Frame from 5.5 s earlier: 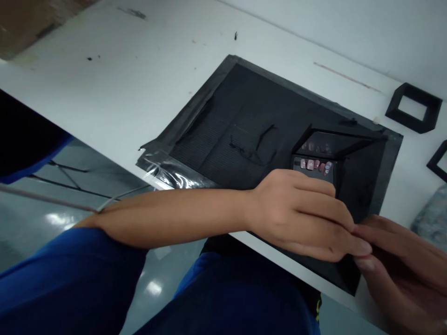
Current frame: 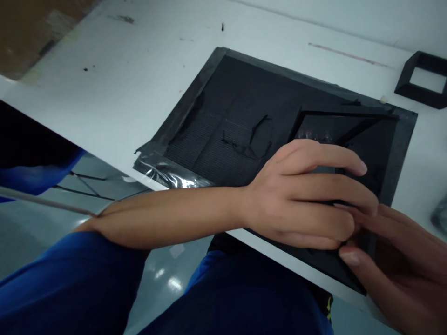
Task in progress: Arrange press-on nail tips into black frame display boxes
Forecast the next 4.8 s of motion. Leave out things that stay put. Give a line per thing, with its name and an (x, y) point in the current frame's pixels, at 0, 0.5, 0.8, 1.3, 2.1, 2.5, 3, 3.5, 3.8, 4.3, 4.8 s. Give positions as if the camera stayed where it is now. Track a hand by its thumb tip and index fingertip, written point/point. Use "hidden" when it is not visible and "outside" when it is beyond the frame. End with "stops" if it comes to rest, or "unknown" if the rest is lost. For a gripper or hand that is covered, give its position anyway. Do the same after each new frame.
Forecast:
pink press-on nail tip: hidden hidden hidden (366, 233) (364, 234) hidden hidden hidden hidden (343, 175) (343, 175)
right hand: (342, 241)/(342, 220) (342, 232)/(348, 206) (351, 222)/(349, 219) (348, 219)/(340, 223) (363, 235)/(351, 209) (333, 197)/(333, 177) (321, 193)/(327, 181) (318, 177)/(317, 173) outside outside outside

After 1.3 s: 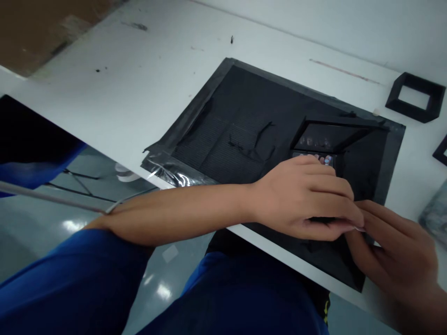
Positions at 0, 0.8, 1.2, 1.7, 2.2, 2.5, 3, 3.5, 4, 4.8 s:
pink press-on nail tip: (360, 229) (359, 228) hidden hidden hidden hidden (340, 178) (340, 178) hidden hidden
left hand: (354, 225)/(359, 223) (355, 223)/(361, 216) (331, 195)/(313, 199) (310, 191)/(315, 204) (331, 200)/(344, 220) (333, 184)/(343, 202) (336, 190)/(343, 208) (336, 198)/(344, 215) (332, 192)/(341, 210) (333, 200)/(340, 216)
right hand: (345, 218)/(337, 222) (358, 231)/(347, 208) (331, 198)/(331, 180) (320, 194)/(325, 184) (317, 180)/(316, 176) outside outside outside outside outside

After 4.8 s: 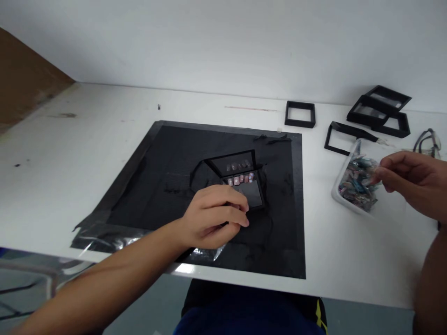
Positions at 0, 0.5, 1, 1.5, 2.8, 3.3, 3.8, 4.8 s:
lilac glitter press-on nail tip: (375, 176) (394, 158) (290, 223) (256, 234) hidden hidden hidden (256, 250)
left hand: (239, 214)/(245, 225) (238, 216)/(245, 228) (236, 217)/(241, 219) (239, 247)/(244, 243) (195, 207)/(203, 234) (184, 208)/(204, 230) (160, 247)/(209, 252) (225, 297)/(248, 267)
right hand: (373, 174)/(379, 172) (388, 170)/(391, 168) (288, 228)/(285, 235) (260, 236)/(260, 242) (261, 208)/(257, 188) (258, 209)/(255, 189) (257, 210)/(255, 192) (270, 264)/(258, 235)

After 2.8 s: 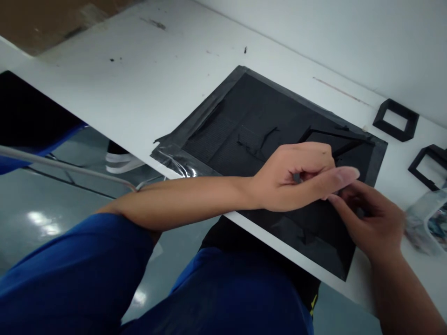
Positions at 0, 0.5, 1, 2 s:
left hand: (362, 178)/(318, 203) (364, 175)/(326, 200) (373, 206)/(326, 222) (358, 273)/(378, 257)
right hand: (330, 199)/(337, 179) (323, 198)/(326, 178) (327, 199)/(329, 181) (349, 256)/(362, 228)

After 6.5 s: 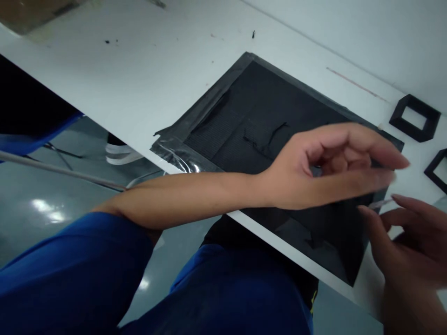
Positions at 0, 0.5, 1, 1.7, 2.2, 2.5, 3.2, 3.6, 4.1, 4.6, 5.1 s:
lilac glitter press-on nail tip: (381, 203) hidden hidden hidden hidden hidden hidden hidden (343, 192) hidden hidden
left hand: (394, 177)/(402, 171) (357, 101)/(347, 119) (324, 130)/(335, 135) (314, 124)/(308, 110) unknown
right hand: (353, 210)/(383, 189) (335, 196)/(336, 180) (334, 191)/(335, 174) (328, 181)/(335, 170) (328, 179)/(338, 168) (331, 179)/(341, 169) (333, 180)/(346, 173) (339, 190)/(344, 194) (342, 196)/(339, 192) (346, 200)/(354, 176) (350, 196)/(360, 172)

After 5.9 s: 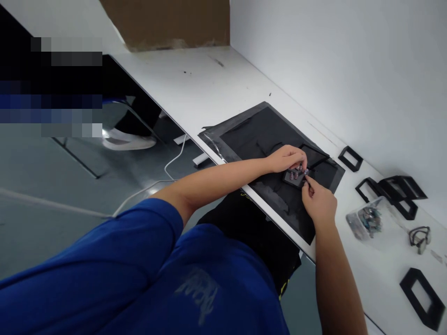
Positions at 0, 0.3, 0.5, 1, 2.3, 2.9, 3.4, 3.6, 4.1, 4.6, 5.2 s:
left hand: (306, 158)/(304, 170) (304, 155)/(303, 168) (304, 152)/(303, 165) (304, 156)/(303, 167) (304, 158)/(302, 169) (306, 178)/(303, 178) (302, 179)/(307, 184) (303, 183)/(309, 189) stops
right hand: (306, 186)/(305, 178) (310, 185)/(309, 182) (309, 184)/(309, 184) (309, 182)/(308, 180) (305, 176)/(307, 183) (407, 201)/(405, 204) (368, 233)/(371, 225) (361, 227)/(363, 221) (385, 219)/(389, 223) (375, 224)/(372, 221) (388, 220)/(386, 217)

